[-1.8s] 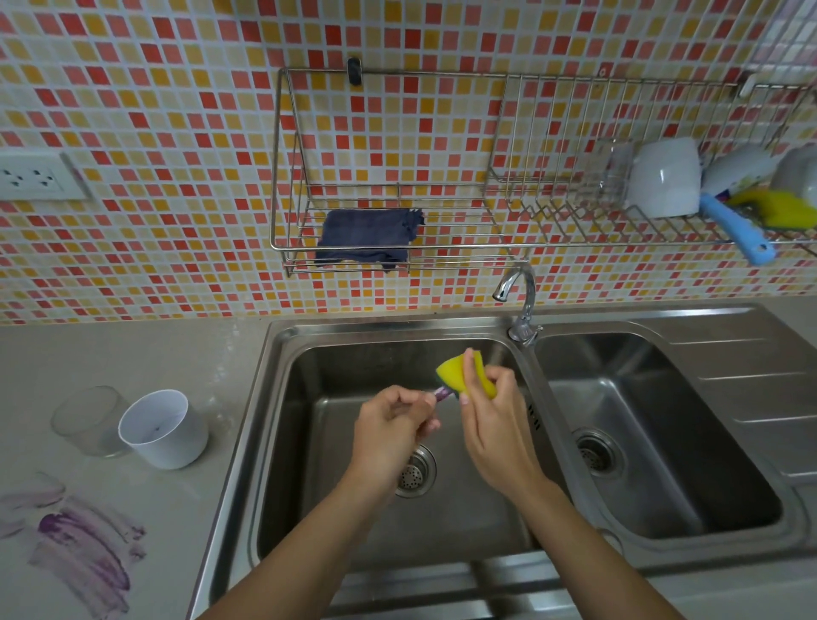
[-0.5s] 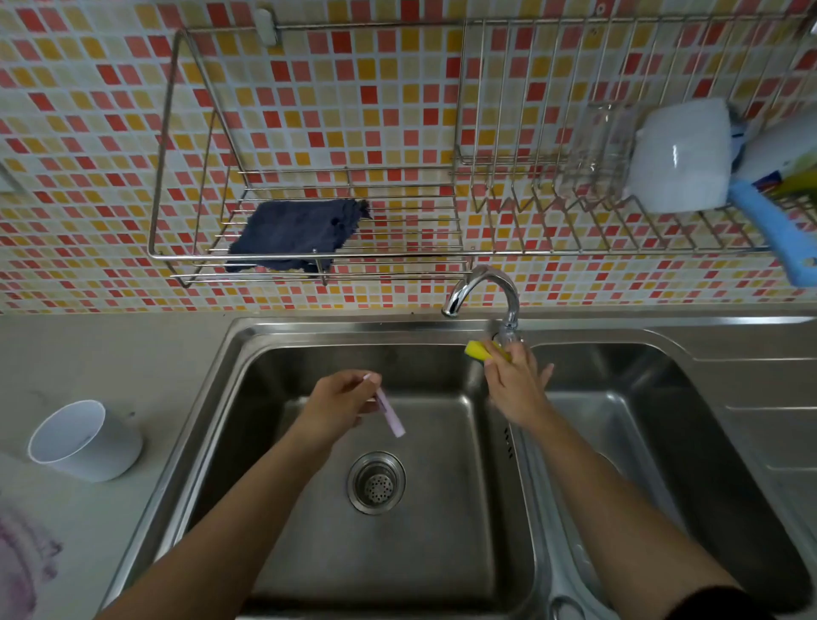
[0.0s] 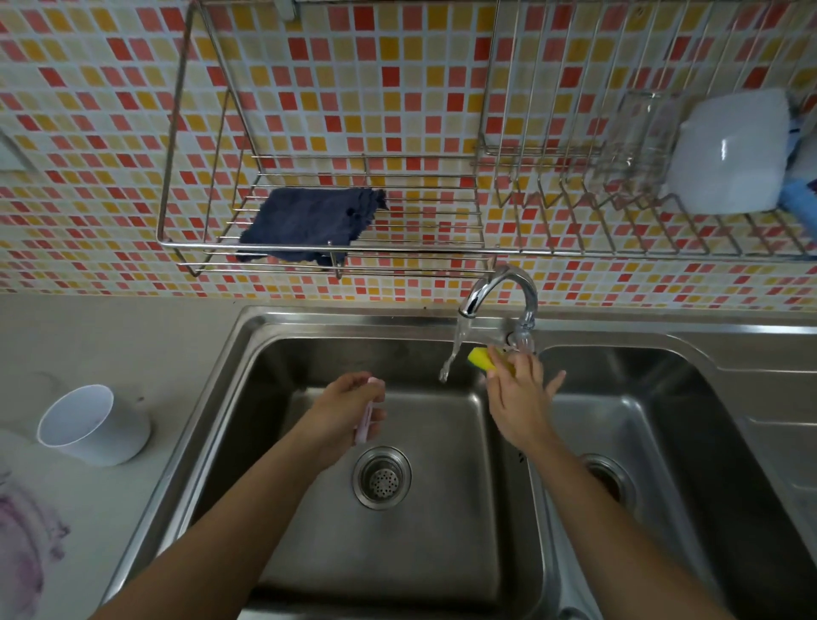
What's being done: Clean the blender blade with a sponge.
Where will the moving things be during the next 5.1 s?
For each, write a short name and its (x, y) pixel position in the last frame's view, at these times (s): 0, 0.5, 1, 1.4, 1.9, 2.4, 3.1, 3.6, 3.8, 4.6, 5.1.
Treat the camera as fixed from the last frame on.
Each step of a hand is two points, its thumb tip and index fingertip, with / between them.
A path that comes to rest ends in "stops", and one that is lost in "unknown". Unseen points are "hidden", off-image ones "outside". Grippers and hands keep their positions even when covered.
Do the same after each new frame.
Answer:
yellow and green sponge: (485, 359) (514, 353) (474, 347) (478, 341) (474, 347) (504, 357) (497, 339) (471, 342) (468, 346) (463, 348) (457, 363)
small white stick-shaped blender blade: (366, 417) (438, 368) (455, 369) (457, 361) (455, 368) (453, 348) (473, 355) (451, 357) (449, 362) (454, 370) (442, 355)
left hand: (382, 386)/(380, 380) (442, 367)/(448, 366) (456, 361)/(464, 365) (454, 353)/(469, 362) (463, 362)/(468, 366) (467, 350)/(458, 356) (466, 346)/(460, 345) (448, 355)/(458, 361) (445, 363)/(456, 365) (461, 371)/(469, 381) (446, 368)/(446, 384)
right hand: (493, 368)/(492, 344) (511, 368)/(529, 327) (475, 358)/(490, 317) (480, 351)/(496, 312) (479, 357)/(493, 319) (501, 369)/(519, 334) (493, 351)/(518, 314) (472, 352)/(495, 311) (469, 356)/(489, 312) (466, 359)/(475, 318) (462, 358)/(453, 336)

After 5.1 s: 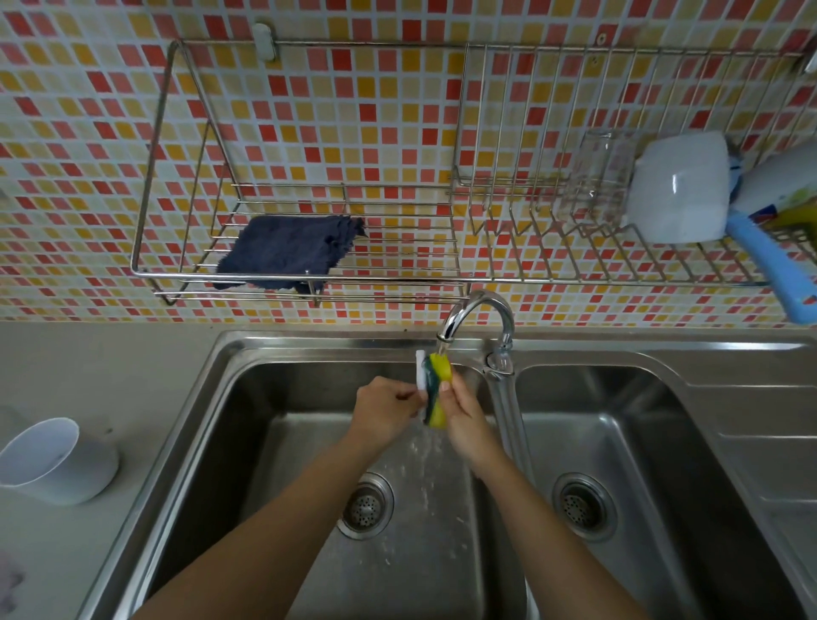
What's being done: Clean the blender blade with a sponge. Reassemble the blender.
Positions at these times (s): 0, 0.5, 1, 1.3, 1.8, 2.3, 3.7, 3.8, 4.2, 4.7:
yellow and green sponge: (437, 386) (440, 378) (465, 372) (491, 361) (462, 380) (420, 407) (398, 245) stops
small white stick-shaped blender blade: (421, 378) (408, 373) (394, 388) (394, 393) (383, 397) (350, 402) (284, 432) (257, 439) (9, 391) (28, 451)
left hand: (426, 392)/(426, 407) (408, 383)/(407, 389) (395, 412)/(386, 413) (401, 413)/(399, 400) (394, 416)/(388, 408) (363, 418)/(352, 409) (295, 426)/(289, 415) (258, 430)/(252, 412) (14, 401)/(23, 399) (26, 442)/(41, 432)
right hand: (441, 381)/(433, 359) (438, 360)/(435, 347) (451, 374)/(456, 373) (482, 365)/(498, 347) (441, 400)/(446, 415) (419, 397)/(415, 390) (349, 316)/(340, 322) (327, 394)/(319, 398) (138, 501)/(159, 460) outside/(78, 435)

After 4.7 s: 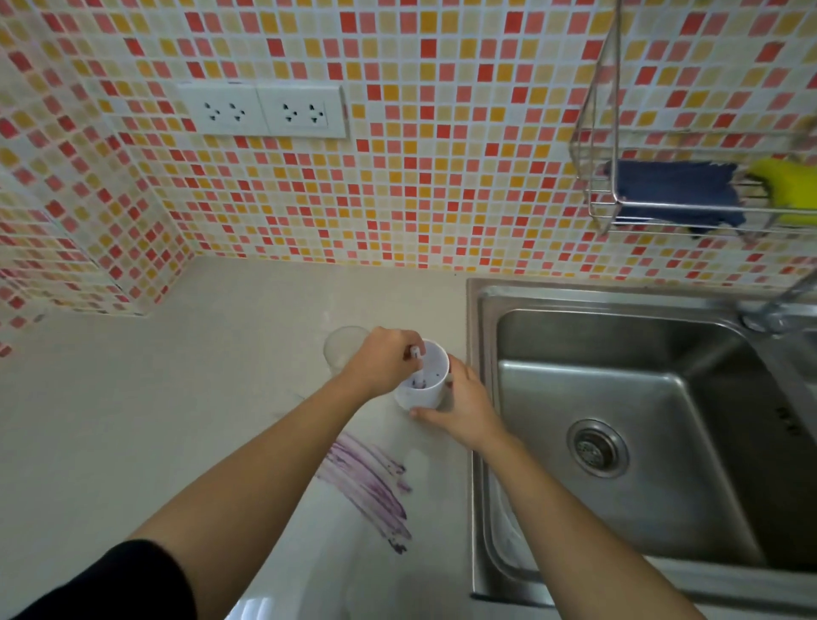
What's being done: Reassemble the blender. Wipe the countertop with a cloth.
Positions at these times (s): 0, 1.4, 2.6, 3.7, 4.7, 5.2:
small white stick-shaped blender blade: (416, 363) (434, 348) hidden hidden hidden hidden
white blender body: (423, 380) (476, 355) (415, 367) hidden (419, 377) (419, 377)
clear plastic blender cup: (345, 349) (416, 375) (397, 397) hidden hidden hidden
dark blue cloth: (675, 194) (675, 194) (675, 194) (675, 194) (750, 97) (381, 283)
left hand: (419, 355)/(420, 349) (428, 401)/(399, 347) (420, 420)/(398, 359) (689, 139)/(676, 134) outside (408, 225)/(377, 236)
right hand: (406, 412)/(433, 355) (474, 391)/(473, 322) (400, 380)/(401, 322) (789, 164)/(780, 134) outside/(799, 16) (429, 226)/(433, 244)

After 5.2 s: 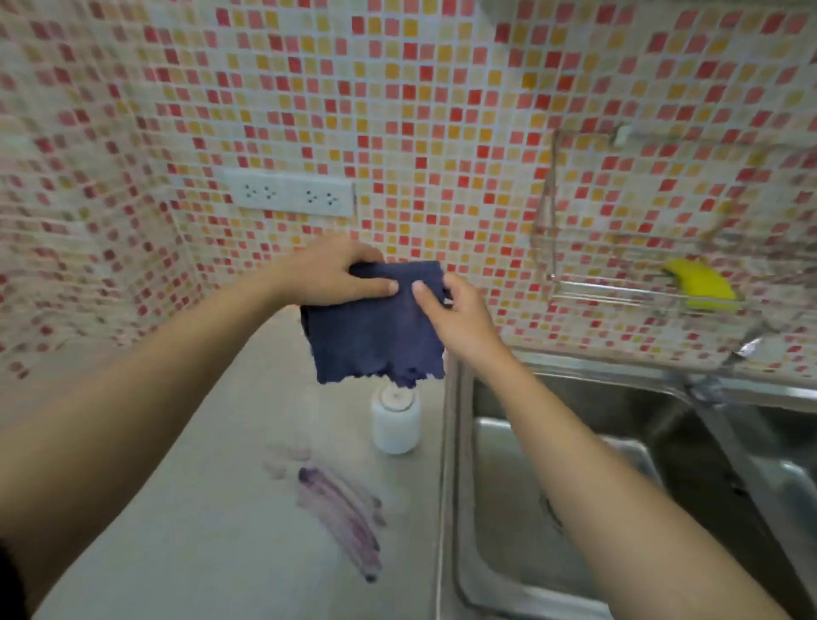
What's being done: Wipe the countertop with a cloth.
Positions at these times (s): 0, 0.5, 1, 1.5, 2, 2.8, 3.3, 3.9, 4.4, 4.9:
white blender body: (396, 418) (396, 418) (396, 418) (396, 418) (396, 418) (402, 406) (459, 324) (463, 335) (440, 335) (415, 331)
dark blue cloth: (375, 323) (199, 495) (211, 495) (277, 506) (252, 467) (298, 391) (287, 387) (318, 377) (265, 406) (303, 443)
left hand: (398, 282)/(375, 289) (158, 560)/(183, 541) (242, 505)/(258, 464) (301, 498)/(308, 468) (284, 470)/(278, 435) (323, 390)/(321, 373) (319, 379)/(318, 361) (344, 373)/(347, 357) (288, 402)/(291, 388) (306, 448)/(323, 428)
right hand: (414, 285)/(417, 298) (243, 539)/(225, 532) (422, 493)/(435, 471) (416, 501)/(436, 471) (414, 500)/(435, 469) (377, 438)/(410, 391) (426, 355)/(458, 326) (436, 366)/(465, 329) (412, 364)/(442, 329) (389, 366)/(414, 328)

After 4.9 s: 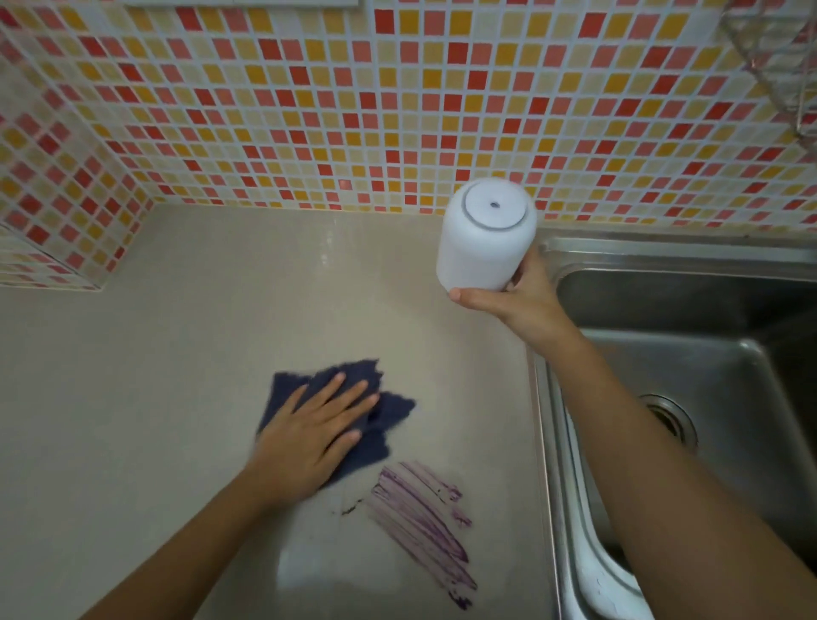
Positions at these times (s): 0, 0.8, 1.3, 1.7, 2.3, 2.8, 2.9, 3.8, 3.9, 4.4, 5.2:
white blender body: (486, 238) (429, 301) stops
dark blue cloth: (333, 419) (180, 484) (329, 560) (434, 548) (426, 586) (441, 612) outside (407, 565) outside outside (264, 434)
left hand: (340, 428)/(358, 392) (223, 466)/(218, 427) (363, 564)/(357, 507) (476, 573)/(466, 514) (480, 614)/(438, 536) outside/(427, 561) outside/(352, 594) (472, 562)/(412, 514) outside/(463, 572) (184, 610)/(124, 585) (324, 420)/(282, 382)
right hand: (449, 301)/(483, 231) (452, 385)/(503, 319) (521, 546)/(533, 459) (538, 547)/(538, 459) (574, 572)/(560, 484) outside/(587, 567) outside/(587, 564) outside/(594, 559) outside/(597, 559) outside/(433, 537) (490, 479)/(526, 423)

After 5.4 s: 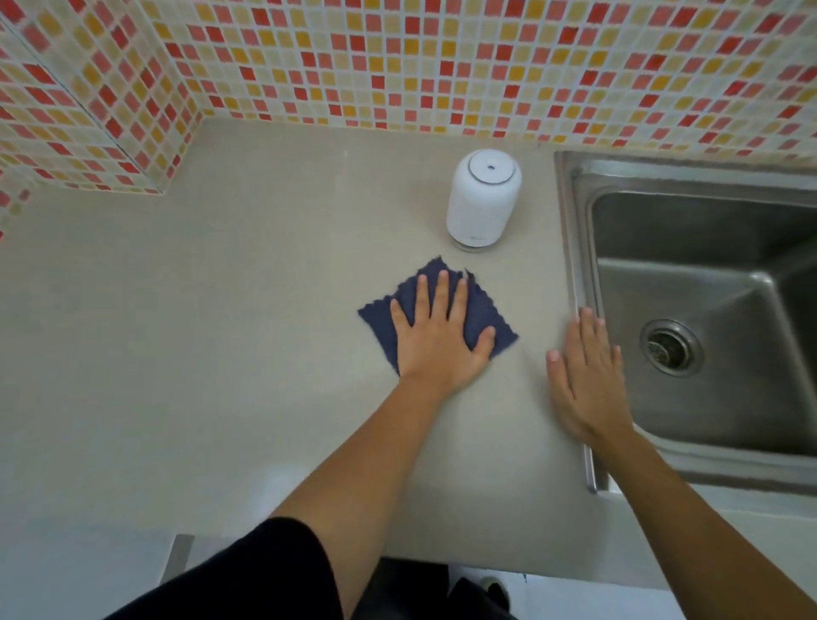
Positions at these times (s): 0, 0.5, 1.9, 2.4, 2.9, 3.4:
dark blue cloth: (438, 316) (469, 355) (665, 366) outside outside outside
left hand: (489, 339)/(461, 289) (512, 386)/(510, 328) (648, 393)/(656, 388) outside outside unknown
right hand: (554, 352)/(577, 315) (557, 351)/(577, 313) (729, 331)/(720, 323) outside unknown

